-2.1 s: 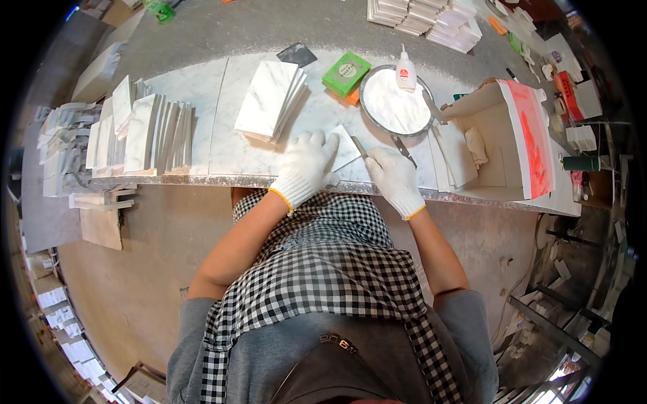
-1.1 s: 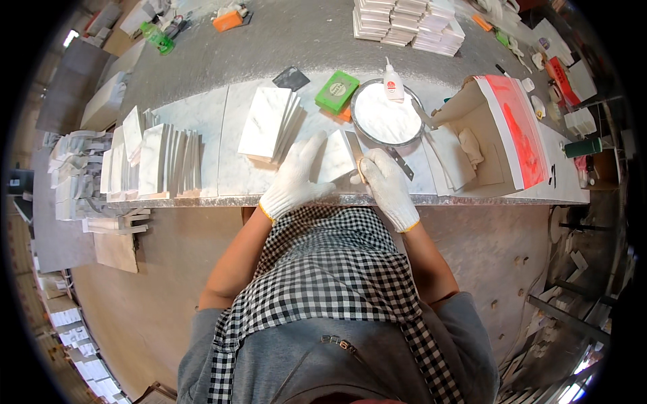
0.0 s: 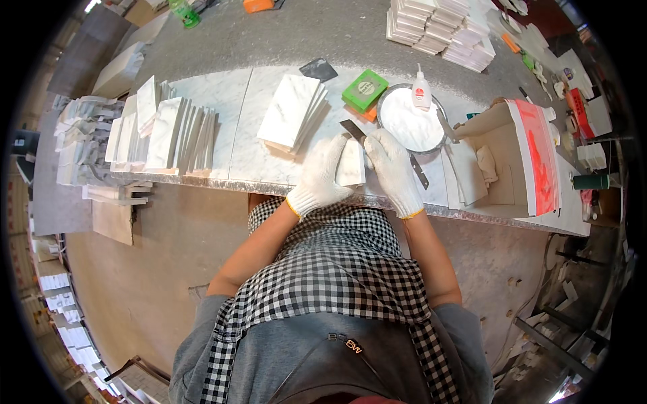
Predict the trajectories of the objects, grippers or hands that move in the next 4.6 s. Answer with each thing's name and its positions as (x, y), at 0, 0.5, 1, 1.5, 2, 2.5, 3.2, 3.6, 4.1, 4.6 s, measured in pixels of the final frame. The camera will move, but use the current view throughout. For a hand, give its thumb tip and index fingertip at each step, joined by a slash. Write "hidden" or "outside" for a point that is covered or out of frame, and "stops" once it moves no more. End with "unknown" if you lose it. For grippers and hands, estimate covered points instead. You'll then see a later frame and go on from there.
white marble tile: (350, 162) (351, 166) (351, 163) (352, 164) (354, 165) (353, 164) (332, 175) (332, 187) stops
flat metal scraper blade: (356, 132) (359, 148) (360, 165) (359, 137) (363, 161) (361, 166) (351, 140) (343, 155) (335, 162) (343, 157)
left hand: (357, 180)/(348, 135) (351, 181)/(350, 133) (352, 180)/(349, 131) (352, 180)/(349, 132) (357, 183)/(354, 133) (359, 179)/(351, 133) (323, 147)/(343, 145) (337, 169)/(345, 167) (343, 172)/(349, 172) (345, 176)/(352, 170)
right hand: (369, 139)/(365, 147) (372, 157)/(368, 165) (373, 173)/(368, 179) (372, 147)/(369, 157) (374, 169)/(370, 177) (373, 175)/(367, 180) (359, 158)/(356, 150) (349, 171)/(349, 152) (347, 180)/(340, 157) (351, 174)/(346, 158)

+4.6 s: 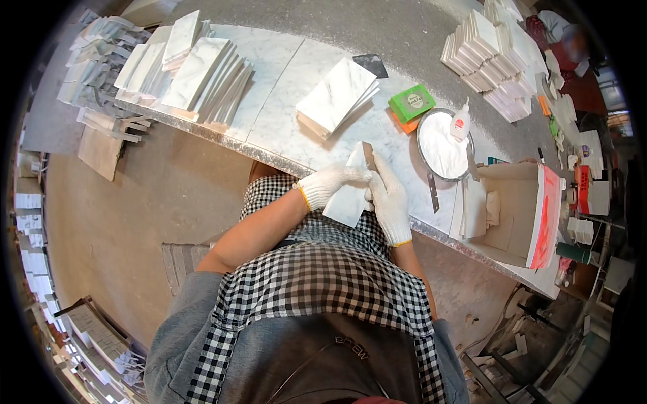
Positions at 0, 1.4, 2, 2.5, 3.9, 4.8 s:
white marble tile: (350, 188) (382, 164) (384, 168) (384, 169) (383, 166) (398, 159)
flat metal scraper blade: (369, 158) (386, 166) (382, 180) (381, 181) (406, 178) (410, 188)
left hand: (367, 177)/(372, 173) (374, 146)/(372, 146) (374, 145)/(377, 144) stops
right hand: (373, 177)/(371, 159) (403, 174)/(404, 175) (399, 185)/(403, 187) (399, 186)/(402, 187) (418, 189)/(417, 196) (424, 192)/(432, 175)

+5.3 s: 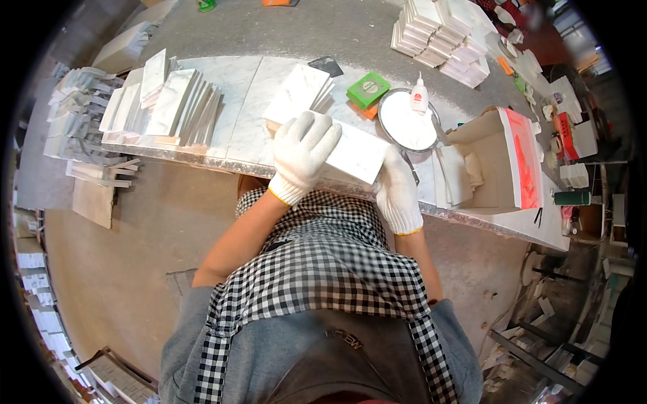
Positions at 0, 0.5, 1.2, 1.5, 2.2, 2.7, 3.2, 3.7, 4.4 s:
white marble tile: (349, 151) (338, 186) (324, 174) (304, 160) (301, 100) (310, 87) (318, 92) (315, 99) (316, 100)
green sanding block: (368, 90) (368, 90) (368, 90) (368, 90) (359, 81) (361, 84) (337, 102) (333, 106) (351, 79)
left hand: (330, 151)/(335, 128) (337, 181)/(331, 163) (318, 163)/(320, 168) (295, 145)/(301, 149) (295, 91)/(289, 98) (315, 72)/(304, 77) (311, 81)/(306, 65) (327, 81)/(326, 62) (327, 82)/(328, 65)
right hand: (388, 146)/(371, 141) (358, 160)/(359, 169) (343, 174)/(339, 154) (353, 140)/(358, 129) (343, 100)/(350, 80) (354, 98)/(371, 69) (331, 107)/(351, 96) (327, 107)/(351, 93) (341, 86)/(363, 77)

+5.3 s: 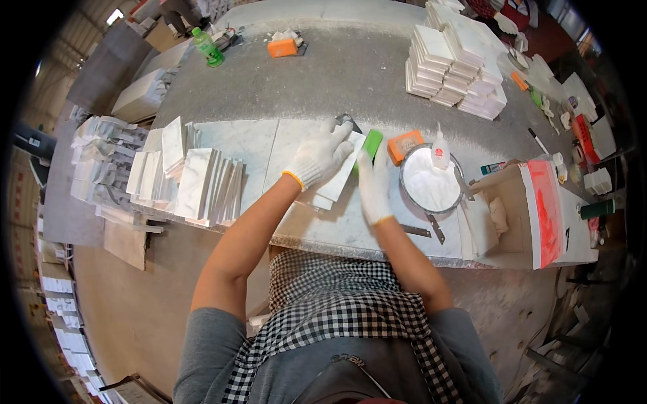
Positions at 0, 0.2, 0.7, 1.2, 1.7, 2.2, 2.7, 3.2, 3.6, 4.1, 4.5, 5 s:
white marble tile: (339, 167) (338, 168) (335, 169) (334, 171) (335, 169) (340, 151) (340, 163) stops
green sanding block: (369, 148) (355, 176) (355, 176) (356, 167) (354, 167) (386, 158) (389, 184) (373, 157) (367, 134) (368, 135) (374, 154) (377, 162)
left hand: (347, 147)/(347, 126) (347, 147)/(347, 127) (344, 144)/(347, 124) (344, 144)/(348, 125) (344, 144)/(347, 125) (359, 163)/(339, 126) (348, 182)/(347, 140) (354, 181)/(346, 147) stops
right hand: (358, 157)/(382, 138) (348, 180)/(375, 157) (346, 182)/(367, 154) (347, 175)/(363, 145) (346, 178)/(364, 147) (390, 153)/(393, 142) (388, 182)/(397, 162) (370, 160)/(376, 136) (365, 140)/(373, 118) (365, 141)/(374, 119) (369, 154)/(378, 136) (374, 157)/(375, 142)

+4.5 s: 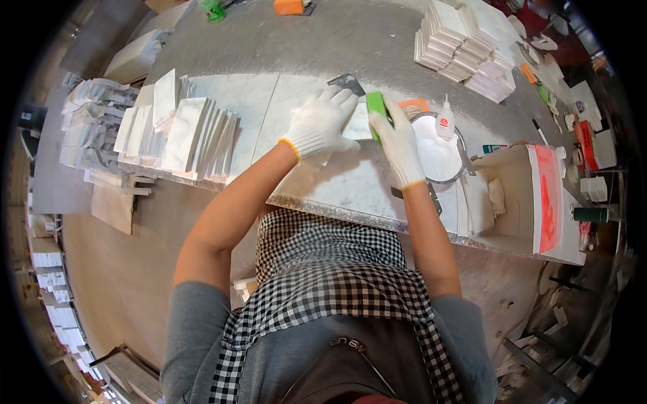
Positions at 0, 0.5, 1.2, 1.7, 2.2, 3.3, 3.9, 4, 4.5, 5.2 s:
white marble tile: (342, 122) (344, 121) (345, 120) (341, 123) (337, 123) (197, 99) (176, 123) stops
flat metal scraper blade: (398, 193) (398, 193) (398, 193) (398, 193) hidden hidden (405, 196) (403, 195) (390, 216) (420, 247)
green sanding block: (377, 114) (380, 123) (376, 92) (361, 95) (369, 107) stops
left hand: (352, 141)/(351, 104) (352, 140)/(351, 104) (351, 144)/(351, 101) (352, 141)/(350, 100) (355, 145)/(350, 99) (227, 99)/(200, 90) (266, 102)/(235, 76) (302, 110)/(276, 76) (345, 115)/(321, 87) (342, 114)/(322, 86)
right hand: (373, 114)/(382, 98) (377, 117)/(379, 104) (374, 94)/(382, 79) (357, 113)/(368, 89) (396, 154)/(405, 133) (399, 197)/(401, 183) (410, 198)/(415, 186) (405, 199)/(411, 187) (393, 219)/(397, 207) (427, 245)/(423, 250)

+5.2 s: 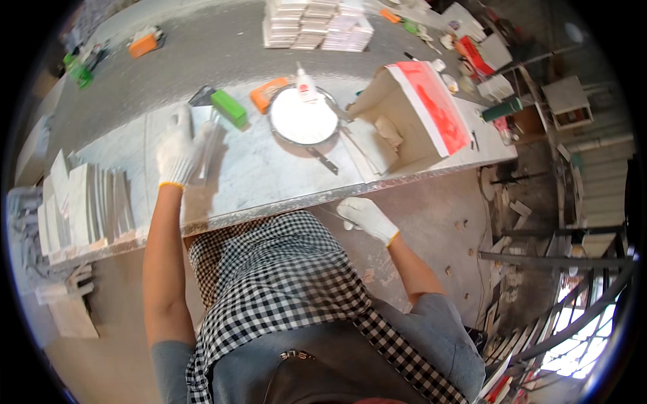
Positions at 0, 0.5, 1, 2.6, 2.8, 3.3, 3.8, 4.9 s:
flat metal scraper blade: (334, 212) (433, 165) (451, 142) hidden hidden hidden hidden (452, 146)
teal blade case: hidden (433, 81) (433, 81) hidden hidden hidden (449, 108) (458, 123)
left hand: (209, 125)/(184, 107) (202, 124)/(181, 107) (187, 127)/(171, 109) (190, 139)/(173, 116) (200, 133)/(177, 112) (199, 135)/(177, 116) (180, 145)/(166, 121) (148, 140)/(137, 122)
right hand: (343, 207)/(342, 214) (427, 172)/(426, 169) (436, 147)/(449, 136) (423, 91)/(426, 89) (444, 97)/(444, 100) (453, 121)/(449, 123) (448, 121)/(445, 120) (421, 137)/(421, 132)

